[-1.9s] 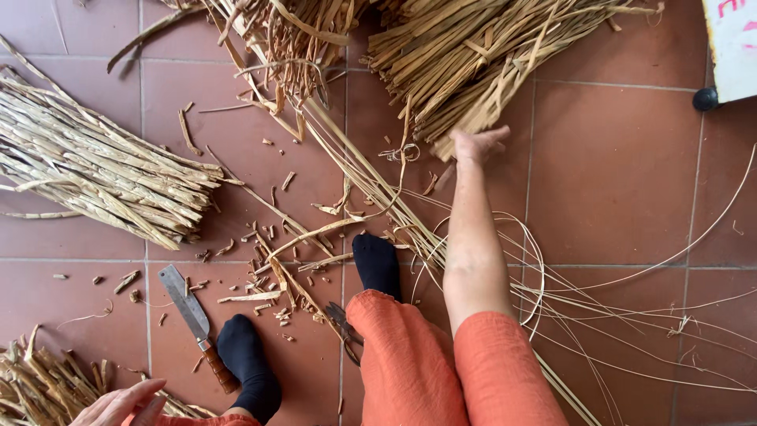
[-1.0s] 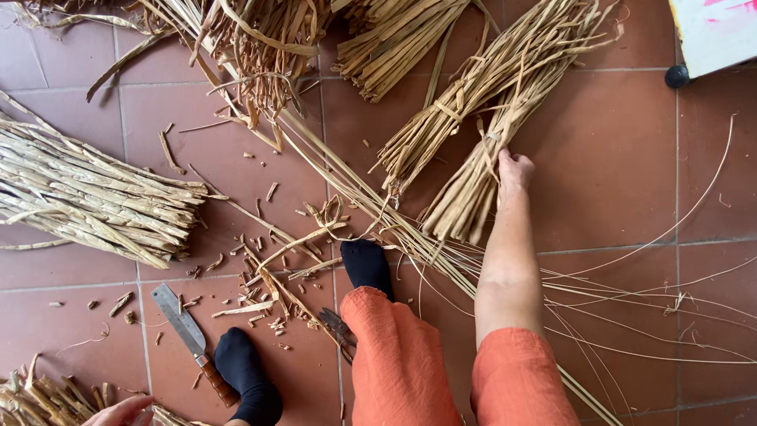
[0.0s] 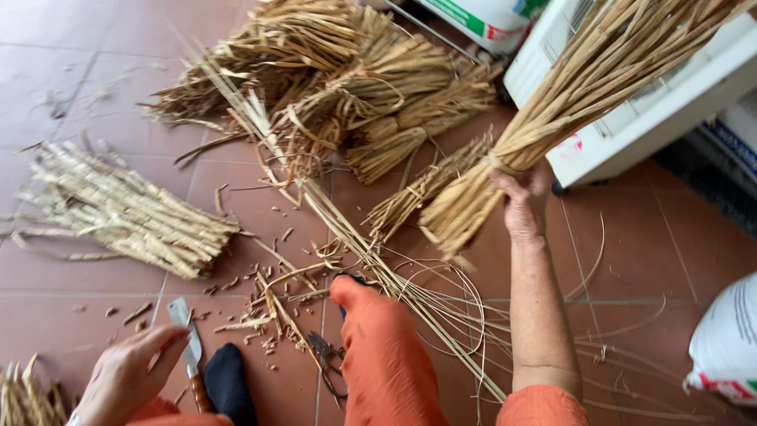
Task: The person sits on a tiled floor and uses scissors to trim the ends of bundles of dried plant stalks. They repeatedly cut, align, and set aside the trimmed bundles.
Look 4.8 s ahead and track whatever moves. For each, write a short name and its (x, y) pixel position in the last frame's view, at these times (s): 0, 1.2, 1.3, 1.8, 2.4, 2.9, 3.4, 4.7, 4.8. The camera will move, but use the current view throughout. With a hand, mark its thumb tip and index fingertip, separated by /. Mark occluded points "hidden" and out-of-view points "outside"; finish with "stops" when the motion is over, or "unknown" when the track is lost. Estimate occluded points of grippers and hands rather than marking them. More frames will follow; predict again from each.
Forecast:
thick bundle of dried brown stalks: (562, 106) (168, 174) (160, 182) (179, 205) (166, 208) (150, 190) (183, 190) (192, 206) (195, 208)
dried stalk binding strip: (506, 166) (180, 223) (176, 223) (187, 225) (174, 232) (172, 221) (197, 201) (202, 203) (197, 199)
left hand: (185, 341)/(184, 329) (226, 243)/(192, 219) (215, 249)/(182, 208) (217, 248)/(186, 218) (213, 255)/(182, 223) (173, 231)/(155, 218) (189, 231)/(181, 230) (183, 234)/(174, 239) (175, 233)/(187, 239)
right hand: (495, 173)/(513, 143) (203, 217)/(202, 203) (199, 216)/(195, 205) (210, 208)/(209, 204) (191, 218)/(184, 215) (179, 217)/(185, 212) (208, 178)/(213, 176) (240, 176)/(243, 176) (233, 183)/(235, 176)

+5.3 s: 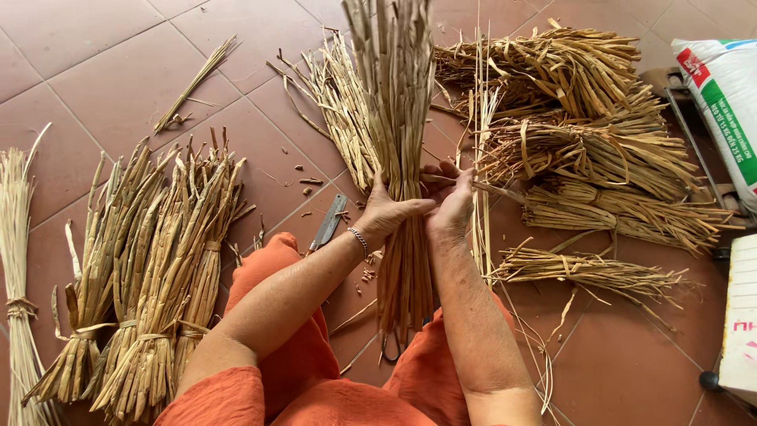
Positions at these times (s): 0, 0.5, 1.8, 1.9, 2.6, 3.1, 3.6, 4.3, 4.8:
thick bundle of dried brown stalks: (400, 166) (392, 173) (442, 179) (426, 184) (358, 193) (361, 183) (369, 193) (288, 181) (276, 175)
dried stalk binding strip: (491, 189) (540, 192) hidden hidden hidden hidden hidden hidden hidden
black metal scissors: (393, 343) (393, 343) (393, 343) (393, 343) (393, 343) (393, 343) (393, 343) (393, 343) (394, 324)
left hand: (427, 206)/(392, 169) (394, 226)/(379, 165) (407, 262)/(402, 197) (407, 255)/(383, 185) (371, 237)/(340, 175) (347, 197)/(353, 182) (377, 244)/(367, 187) (315, 180)/(313, 172) (292, 156)/(289, 157)
right hand: (476, 170)/(445, 162) (560, 172)/(529, 171) (411, 193)/(422, 175) (394, 190)/(408, 172) (333, 229)/(338, 185) (365, 190)/(363, 178) (371, 195)/(366, 183) (406, 235)/(407, 231) (385, 339)/(398, 325)

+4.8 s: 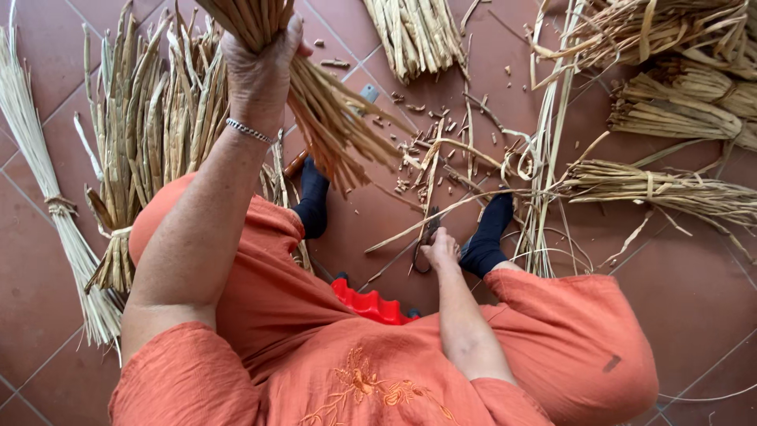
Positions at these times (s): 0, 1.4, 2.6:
thick bundle of dried brown stalks: (278, 53) (391, 79) (407, 112)
black metal scissors: (429, 237) (481, 152) (514, 104)
left hand: (298, 22)/(295, 24) (419, 101)/(408, 103) (428, 137)/(427, 116)
right hand: (419, 245)/(434, 232) (470, 172)/(506, 128) (482, 110)/(525, 65)

